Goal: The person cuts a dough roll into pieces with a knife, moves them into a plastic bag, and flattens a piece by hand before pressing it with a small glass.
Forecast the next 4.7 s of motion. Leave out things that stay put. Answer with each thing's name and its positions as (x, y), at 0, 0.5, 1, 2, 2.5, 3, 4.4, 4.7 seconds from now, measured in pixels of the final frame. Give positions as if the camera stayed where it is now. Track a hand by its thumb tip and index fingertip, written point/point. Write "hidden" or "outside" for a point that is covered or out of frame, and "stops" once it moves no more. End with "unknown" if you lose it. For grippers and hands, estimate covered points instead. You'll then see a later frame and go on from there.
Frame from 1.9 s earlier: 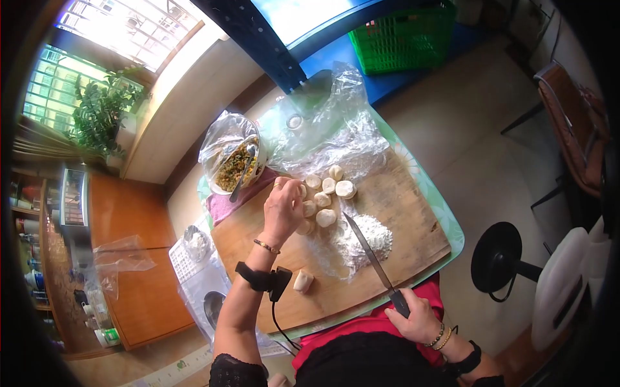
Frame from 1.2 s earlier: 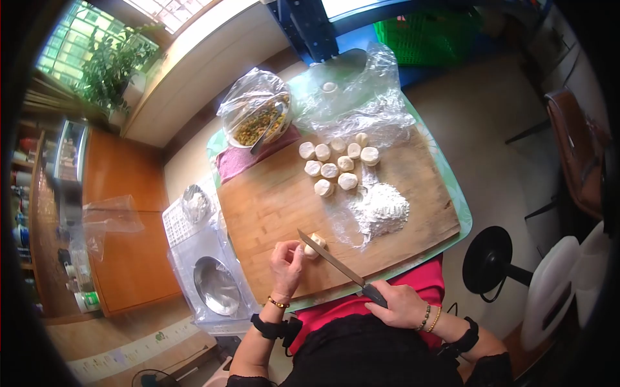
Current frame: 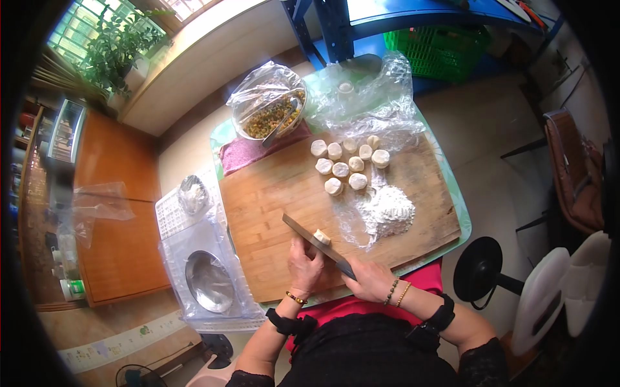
cleaver with black handle: (321, 246) (355, 240) (404, 243) (412, 244) (412, 245) (409, 247) (408, 244) (416, 237)
small round dough piece: hidden (329, 233) (346, 218) (361, 230) (362, 236) (355, 236) (348, 224) (374, 170)
left hand: (319, 245)/(311, 243) (320, 246)/(309, 239) (350, 222)/(345, 212) (363, 242)/(364, 233) (365, 246)/(368, 235) (360, 244)/(356, 231) (350, 227)/(350, 217) (377, 184)/(376, 168)
right hand: (345, 278)/(350, 266) (371, 279)/(376, 264) (408, 288)/(415, 274) (416, 290)/(424, 274) (416, 291)/(423, 277) (413, 293)/(421, 277) (413, 292)/(421, 277) (420, 286)/(427, 272)

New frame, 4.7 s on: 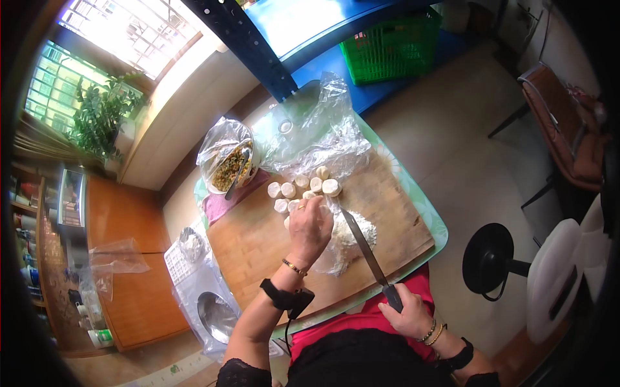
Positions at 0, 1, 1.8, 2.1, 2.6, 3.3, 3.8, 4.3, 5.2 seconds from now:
cleaver with black handle: (371, 259) (312, 300) (308, 300) (301, 294) (293, 278) (356, 271) (371, 265) stops
small round dough piece: hidden hidden hidden hidden (295, 270) (310, 276) (326, 264) stops
left hand: (326, 215)/(320, 200) (281, 284)/(277, 282) (290, 279)/(284, 281) (292, 279)/(284, 280) (291, 280)/(283, 277) (310, 283)/(310, 274) (339, 276)/(332, 268) (322, 257)/(318, 250) (332, 274)/(328, 263)
right hand: (380, 307)/(389, 291) (336, 332)/(341, 316) (331, 330)/(337, 315) (326, 321)/(334, 308) (315, 306)/(320, 293) (369, 312)/(376, 298) (383, 309)/(390, 294) stops

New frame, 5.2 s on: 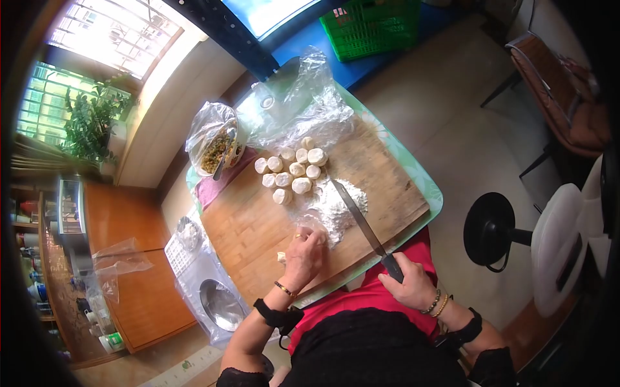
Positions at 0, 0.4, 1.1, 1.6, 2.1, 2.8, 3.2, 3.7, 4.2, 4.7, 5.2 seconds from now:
cleaver with black handle: (367, 230) (364, 233) (365, 231) (367, 230) (364, 232) (363, 230) (365, 228) (368, 225) (378, 216) (367, 227) (349, 248)
small round dough piece: (317, 235) (319, 240) (322, 239) (307, 234) (297, 228) (300, 230) (303, 230) (307, 201) (311, 171) stops
left hand: (325, 246)/(319, 234) (326, 249)/(321, 239) (331, 248)/(328, 236) (307, 232)/(307, 230) (297, 229)/(292, 220) (308, 237)/(301, 223) (310, 236)/(306, 227) (302, 231)/(299, 223) (314, 172)/(306, 163) (270, 233)/(265, 232) (290, 263)/(282, 253)

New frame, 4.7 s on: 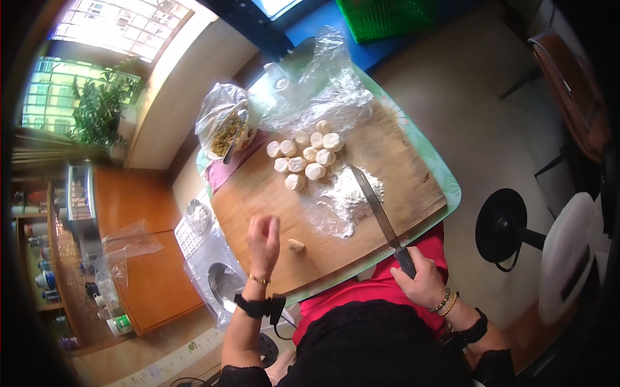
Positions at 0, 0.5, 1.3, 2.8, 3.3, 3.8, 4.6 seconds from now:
cleaver with black handle: (383, 220) (362, 242) (355, 242) (392, 206) (381, 148) (368, 149) (371, 149)
short dough roll: (295, 246) (294, 250) (301, 255) (319, 230) (306, 218) (322, 221) (317, 229)
left hand: (280, 220)/(275, 219) (301, 251)/(293, 240) (311, 264)/(300, 250) (327, 238)/(324, 233) (303, 215)/(301, 210) (325, 219)/(323, 214) (322, 230)/(314, 225)
right hand: (392, 270)/(401, 255) (374, 293)/(385, 276) (371, 291)/(380, 275) (405, 256)/(415, 239) (401, 193)/(409, 178) (390, 212)/(390, 192) (391, 204)/(391, 187)

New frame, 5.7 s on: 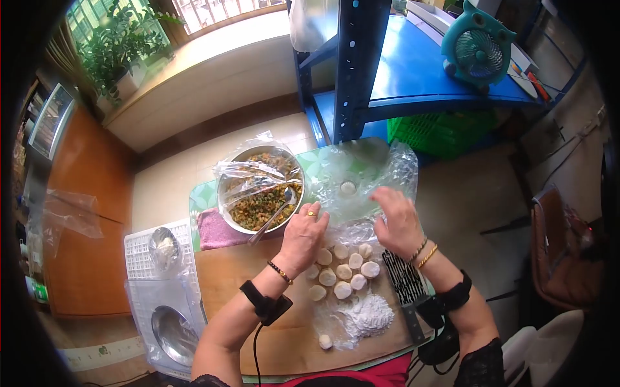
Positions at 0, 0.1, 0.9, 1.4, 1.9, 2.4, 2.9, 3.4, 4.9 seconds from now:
cleaver with black handle: (407, 288) (407, 288) (407, 288) (407, 288) (407, 288) (415, 295) (425, 294) (418, 226) (385, 231)
clear plastic bag: (366, 193) (365, 196) (356, 203) (356, 203) (374, 210) (358, 273) (359, 270) (352, 271) (359, 269)
small clear glass: (348, 190) (348, 190) (254, 290) (255, 287) (255, 287) (255, 287) (255, 287) (255, 287) (271, 319)
left hand: (316, 231)/(325, 215) (319, 230)/(326, 216) (231, 298)/(229, 290) (295, 264)/(304, 247) (307, 236)/(313, 229) (283, 304)/(291, 297) (371, 325)/(372, 293) (383, 331)/(379, 306) (236, 220)/(242, 213)
right hand: (376, 220)/(370, 199) (361, 199)/(362, 178) (261, 298)/(256, 279) (364, 258)/(355, 238) (393, 254)/(394, 252) (406, 322)/(416, 303) (424, 326)/(434, 309) (448, 268)/(449, 247) (271, 333)/(260, 323)

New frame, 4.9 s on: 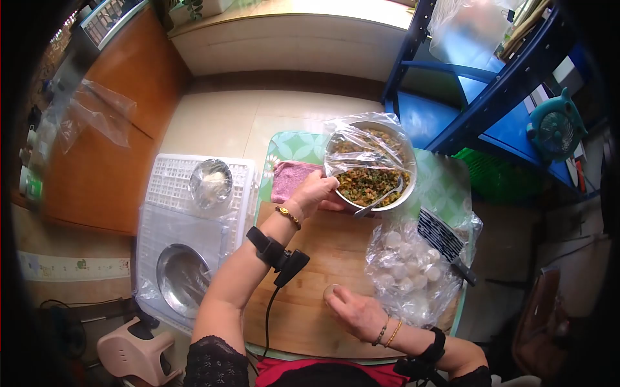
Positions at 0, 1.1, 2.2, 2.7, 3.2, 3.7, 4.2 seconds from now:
short dough roll: (368, 327) (368, 327) (368, 327) (368, 327) (357, 328) (346, 328) (339, 326)
small clear glass: (334, 294) (360, 351) (385, 356) (403, 362) (400, 355) (390, 350) (434, 349)
bowl of vegetable filling: (369, 166) (323, 232) (327, 239) stops
left hand: (338, 184)/(338, 178) (287, 262)/(297, 244) (274, 293)/(278, 288) (304, 317)/(308, 312) (382, 353)/(394, 342) (355, 343)/(362, 338) (255, 319)/(240, 307)
right hand: (337, 310)/(330, 297) (383, 340)/(364, 344) (380, 372)/(375, 361) (391, 379)/(403, 362) (394, 366)/(410, 352) (385, 360)/(401, 343) (421, 356)/(437, 344)

